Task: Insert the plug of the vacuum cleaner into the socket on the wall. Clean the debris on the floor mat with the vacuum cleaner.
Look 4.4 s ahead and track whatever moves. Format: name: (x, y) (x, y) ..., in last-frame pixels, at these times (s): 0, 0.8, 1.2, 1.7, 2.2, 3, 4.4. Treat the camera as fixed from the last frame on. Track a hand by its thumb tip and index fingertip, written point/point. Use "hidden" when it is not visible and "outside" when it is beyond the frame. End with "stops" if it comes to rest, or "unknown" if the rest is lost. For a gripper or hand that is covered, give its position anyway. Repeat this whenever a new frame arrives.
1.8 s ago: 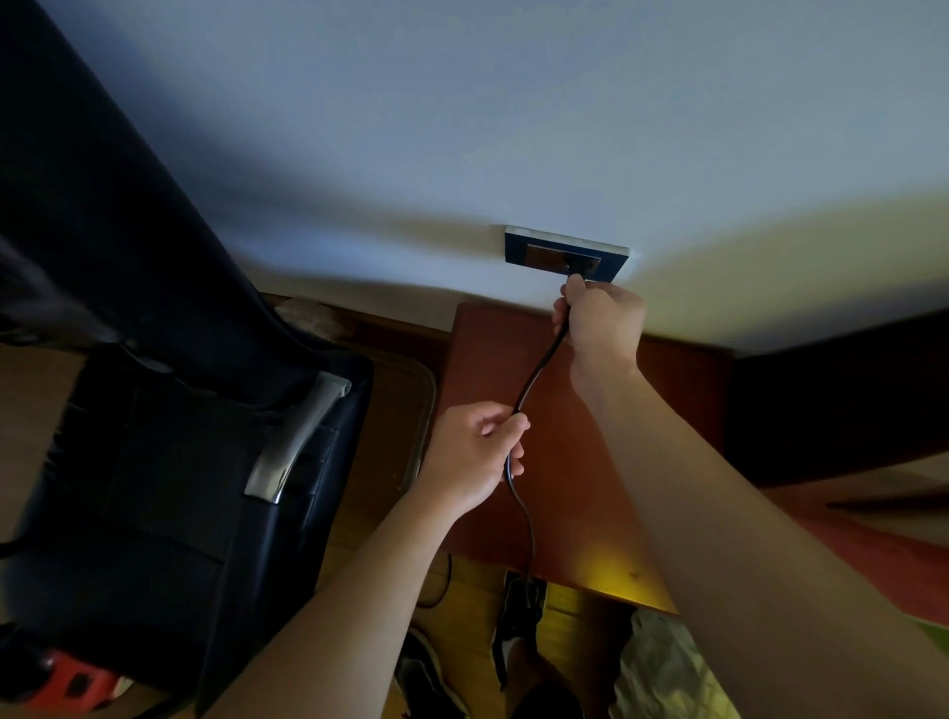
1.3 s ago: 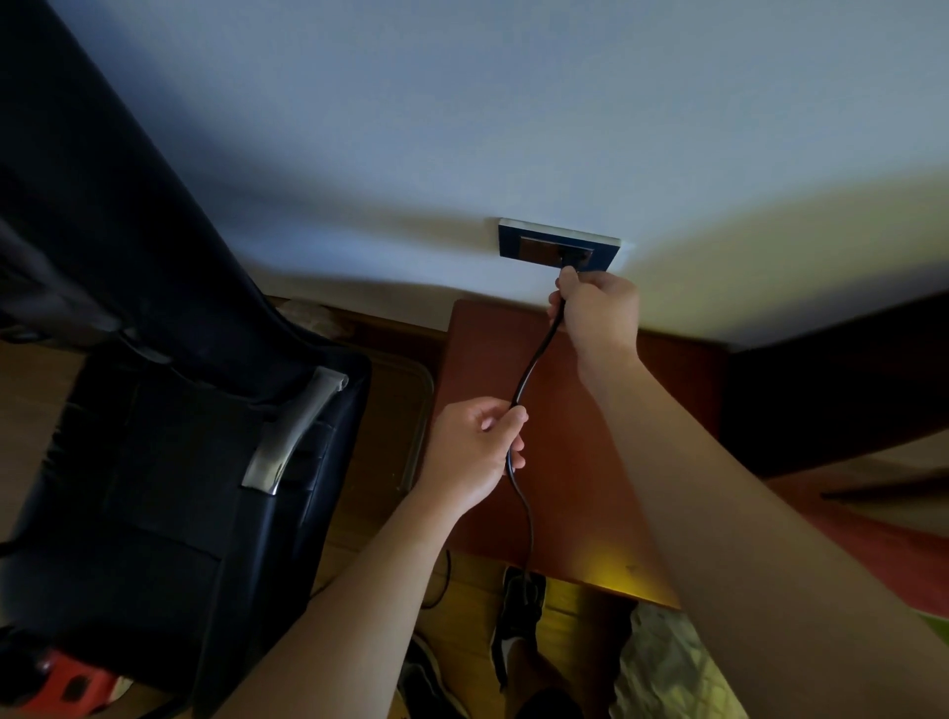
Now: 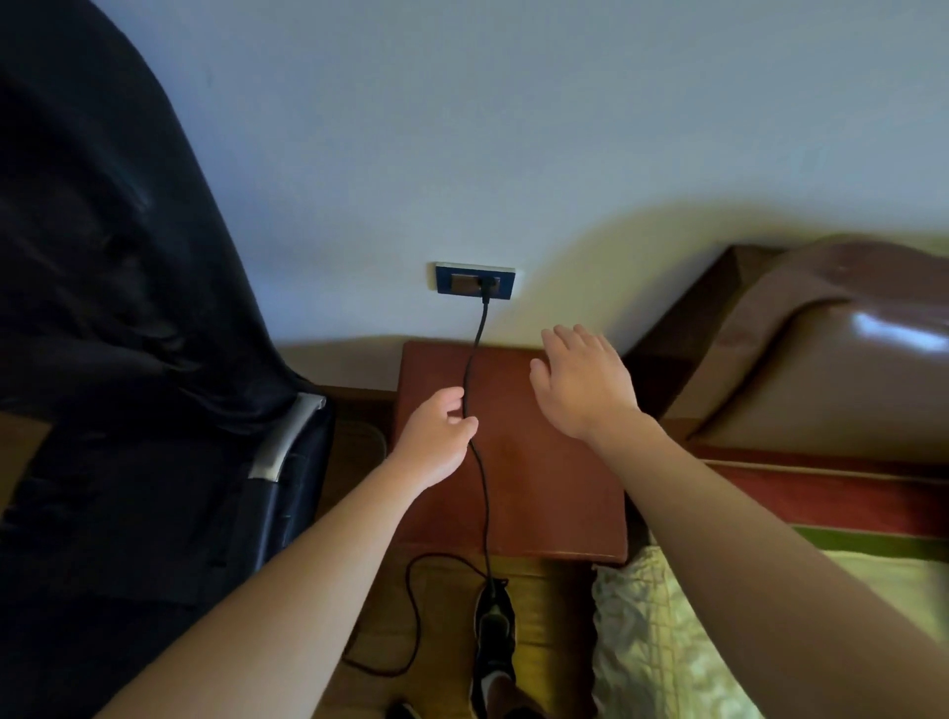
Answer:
left hand: (471, 417)/(461, 386) (350, 509)/(347, 452) (194, 686)/(232, 516) unknown
right hand: (539, 359)/(549, 350) (575, 510)/(583, 480) outside/(752, 700) unknown

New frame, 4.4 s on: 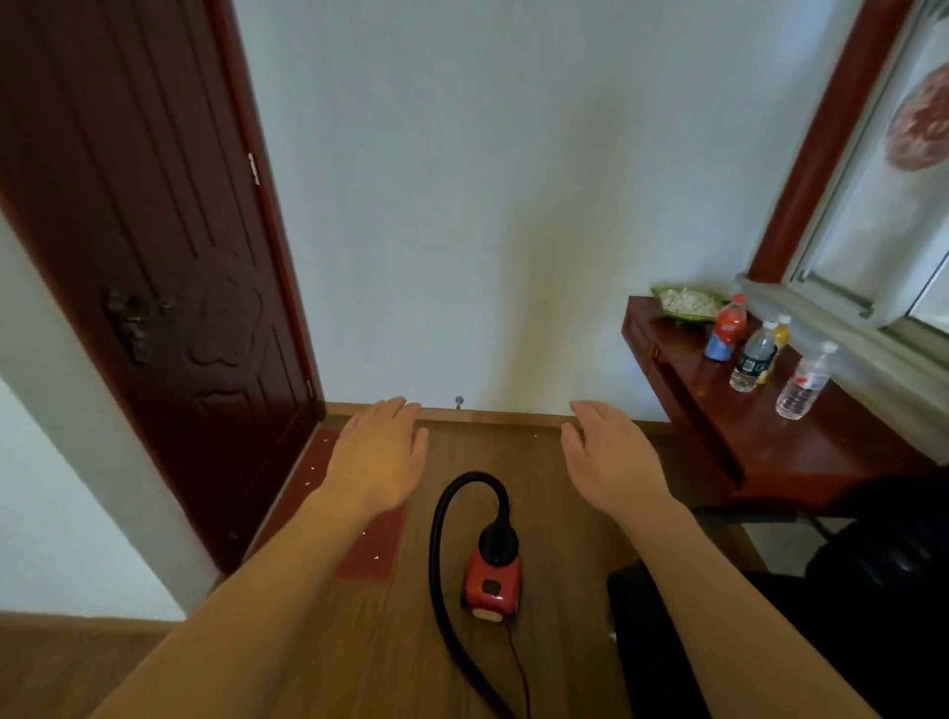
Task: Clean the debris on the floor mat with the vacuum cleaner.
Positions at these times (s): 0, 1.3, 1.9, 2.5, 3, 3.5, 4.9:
red vacuum cleaner with black ribbed hose: (489, 566) (489, 566) (489, 566) (489, 566) (489, 566) (489, 566) (464, 520)
left hand: (421, 425)/(414, 400) (415, 370)/(411, 360) (424, 415)/(423, 412) (424, 473)/(423, 471) (427, 524)/(423, 526) (440, 544)/(431, 544) (454, 512)/(453, 506)
right hand: (567, 419)/(574, 398) (502, 367)/(506, 364) (495, 411)/(499, 418) (483, 473)/(489, 479) (475, 516)/(481, 521) (467, 530)/(473, 529) (455, 497)/(451, 490)

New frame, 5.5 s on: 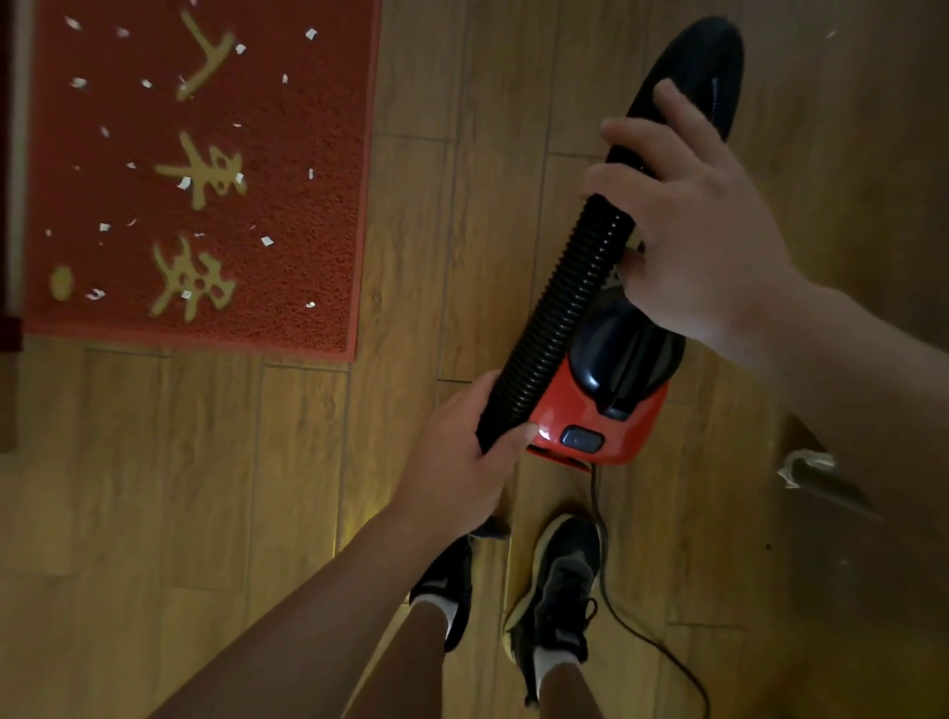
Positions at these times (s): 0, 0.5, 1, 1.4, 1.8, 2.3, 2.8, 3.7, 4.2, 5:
red vacuum cleaner with black ribbed hose: (560, 308) (546, 328) (515, 343) (495, 348) (461, 369) (437, 353) (419, 390) (449, 407) (477, 443) (532, 464)
left hand: (531, 422)/(537, 387) (593, 399)/(582, 357) (481, 469)/(464, 435) (405, 480)/(395, 460) (382, 473)/(362, 477) (295, 493)/(280, 447) (319, 491)/(296, 452) (345, 388)/(270, 359) (416, 364)/(392, 357) (545, 415)/(524, 381)
right hand: (605, 240)/(589, 182) (621, 374)/(577, 295) (570, 369)/(559, 304) (519, 380)/(508, 302) (413, 453)/(384, 388) (387, 419)/(370, 345) (291, 488)/(315, 444) (409, 521)/(421, 514) (481, 554)/(488, 518) (572, 532)/(586, 511)

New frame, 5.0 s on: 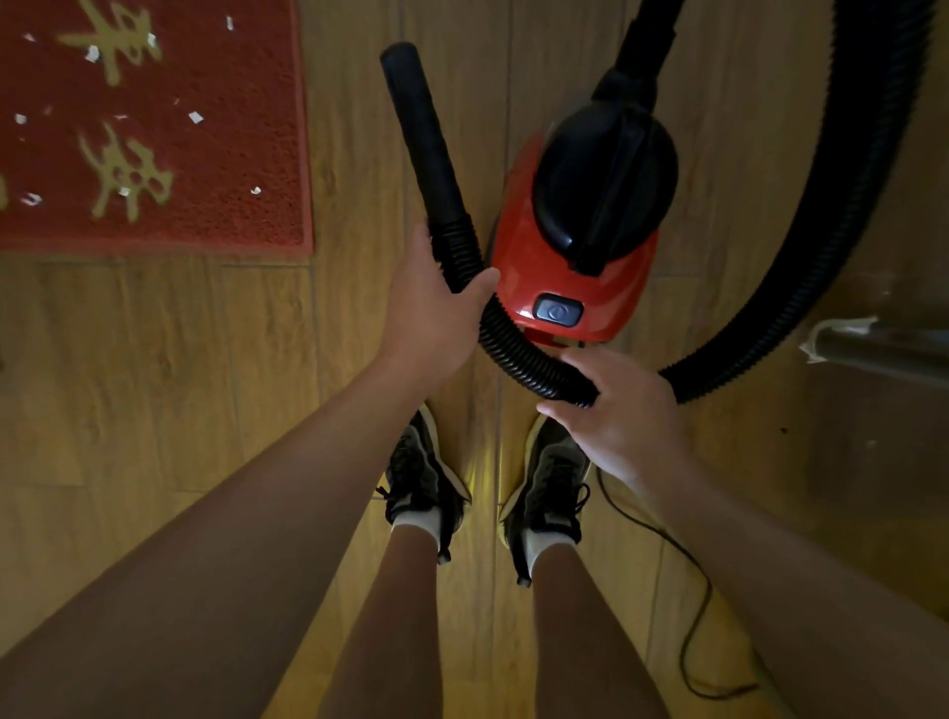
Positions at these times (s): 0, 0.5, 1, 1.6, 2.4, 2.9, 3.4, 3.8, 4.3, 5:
red vacuum cleaner with black ribbed hose: (516, 353) (515, 338) (514, 329) (515, 339) (516, 352) (491, 355) (379, 329) (257, 319) (58, 270) (78, 177)
left hand: (493, 267)/(465, 225) (501, 260)/(478, 216) (504, 258)/(487, 216) (500, 274)/(483, 234) (499, 282)/(477, 240) (471, 273)/(448, 238) (344, 238)/(289, 197) (201, 230)/(157, 203) outside (36, 114)/(45, 131)
right hand: (535, 402)/(552, 380) (531, 381)/(548, 367) (552, 314)/(578, 307) (559, 306)/(584, 296) (556, 301)/(585, 288) (514, 334)/(539, 304) (397, 369)/(408, 337) (273, 364)/(292, 327) (53, 316)/(95, 292) (30, 199)/(66, 147)

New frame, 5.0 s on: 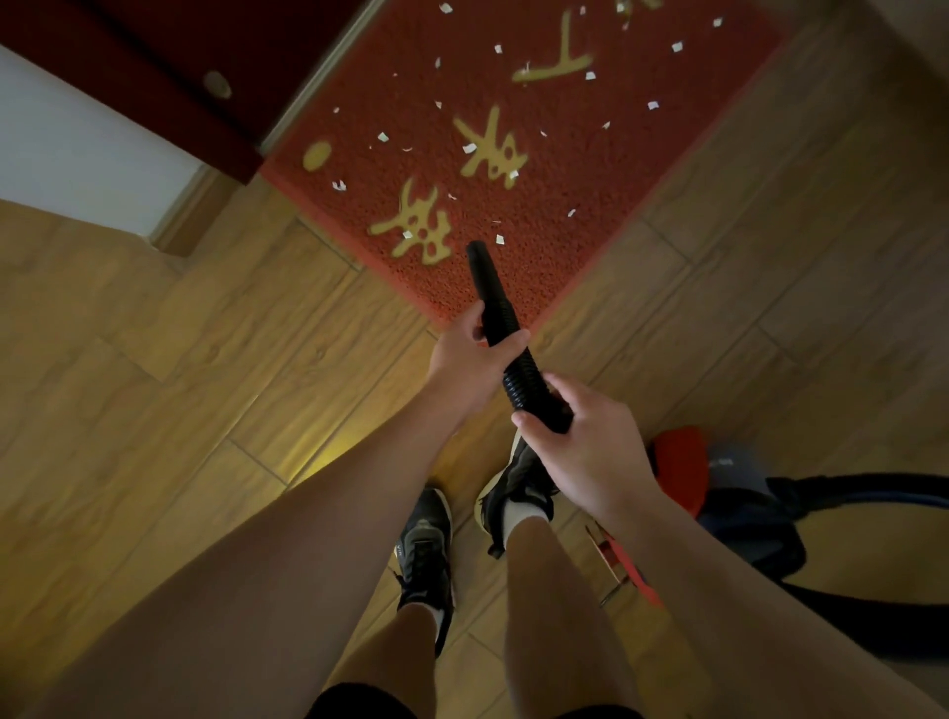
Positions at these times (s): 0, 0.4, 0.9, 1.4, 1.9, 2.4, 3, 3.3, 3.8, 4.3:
red vacuum cleaner with black ribbed hose: (520, 379) (544, 381) (544, 381) (543, 391) (544, 361) (535, 333) (527, 311) (525, 296) (516, 285) (487, 265)
left hand: (525, 326)/(492, 296) (549, 334)/(506, 314) (549, 340)/(511, 329) (550, 352)/(512, 346) (558, 318)/(522, 313) (540, 293)/(510, 274) (534, 270)/(505, 256) (532, 257)/(501, 242) (519, 245)/(488, 229) (487, 225)/(456, 215)
right hand: (514, 408)/(534, 368) (547, 398)/(552, 381) (544, 394)/(551, 395) (545, 402)/(549, 408) (541, 366)/(548, 367) (532, 347)/(542, 331) (526, 328)/(532, 309) (523, 314)/(529, 296) (514, 304)/(522, 285) (488, 280)/(492, 267)

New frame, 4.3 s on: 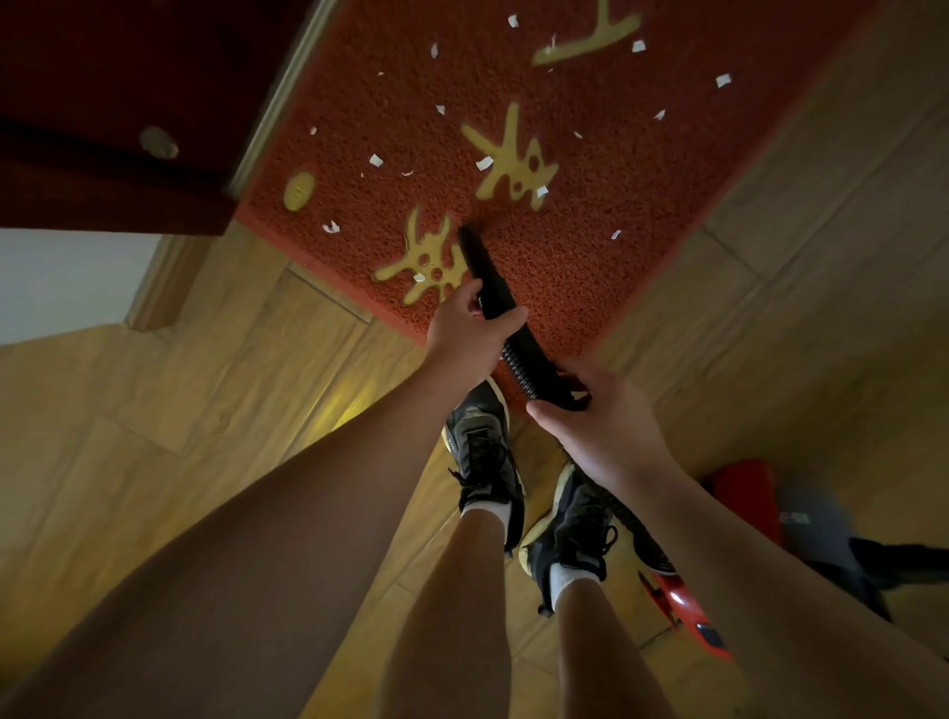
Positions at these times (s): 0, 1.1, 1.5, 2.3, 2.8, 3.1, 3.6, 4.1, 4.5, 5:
red vacuum cleaner with black ribbed hose: (528, 362) (488, 390) (475, 398) (434, 329) (426, 292) (421, 285) (411, 292) (389, 242) (386, 227) (395, 237)
left hand: (523, 304)/(479, 279) (479, 339)/(448, 318) (466, 346)/(429, 326) (412, 267)/(369, 255) (401, 238)/(355, 241) (403, 229)/(362, 239) (393, 240)/(347, 235) (377, 191)/(347, 187) (378, 172)/(339, 167) (389, 175)/(365, 191)
right hand: (535, 400)/(537, 377) (495, 430)/(501, 412) (482, 439)/(493, 429) (439, 365)/(449, 356) (433, 323)/(456, 317) (423, 312)/(442, 307) (410, 321)/(426, 322) (385, 265)/(396, 262) (379, 246)/(394, 242) (395, 259)/(403, 250)

